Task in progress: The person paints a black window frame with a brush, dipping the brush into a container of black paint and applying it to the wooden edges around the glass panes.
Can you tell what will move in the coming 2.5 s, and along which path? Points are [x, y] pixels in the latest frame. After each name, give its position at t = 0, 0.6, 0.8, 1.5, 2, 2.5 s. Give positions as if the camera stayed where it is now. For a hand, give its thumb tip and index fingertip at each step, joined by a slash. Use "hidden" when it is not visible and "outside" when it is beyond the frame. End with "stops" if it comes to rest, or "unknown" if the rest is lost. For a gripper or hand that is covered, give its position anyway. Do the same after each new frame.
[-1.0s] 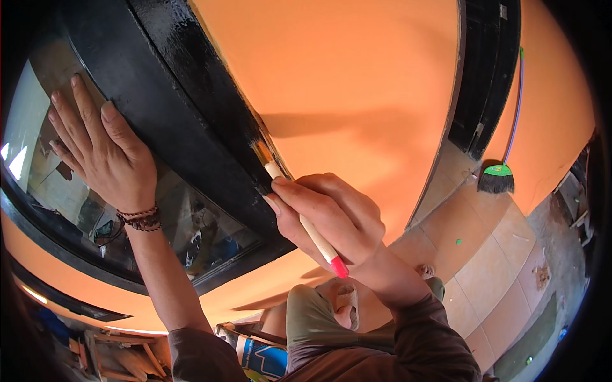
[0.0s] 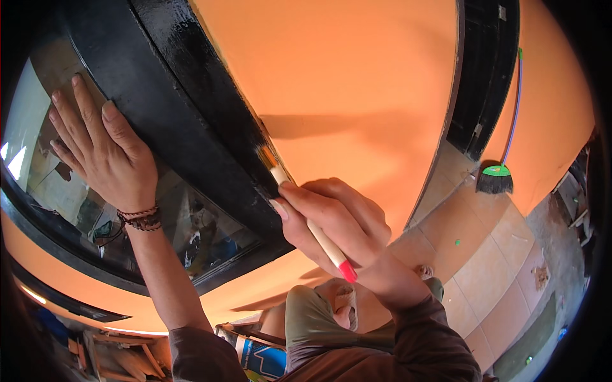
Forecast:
small wooden paintbrush with red tip: [306, 217] [309, 220] [284, 202] [313, 215] [319, 209] [322, 212]
right hand: [280, 197]/[292, 187] [287, 204]/[294, 193] [264, 187]/[270, 178] [292, 202]/[303, 198] [300, 201]/[306, 195] [299, 194]/[311, 191]

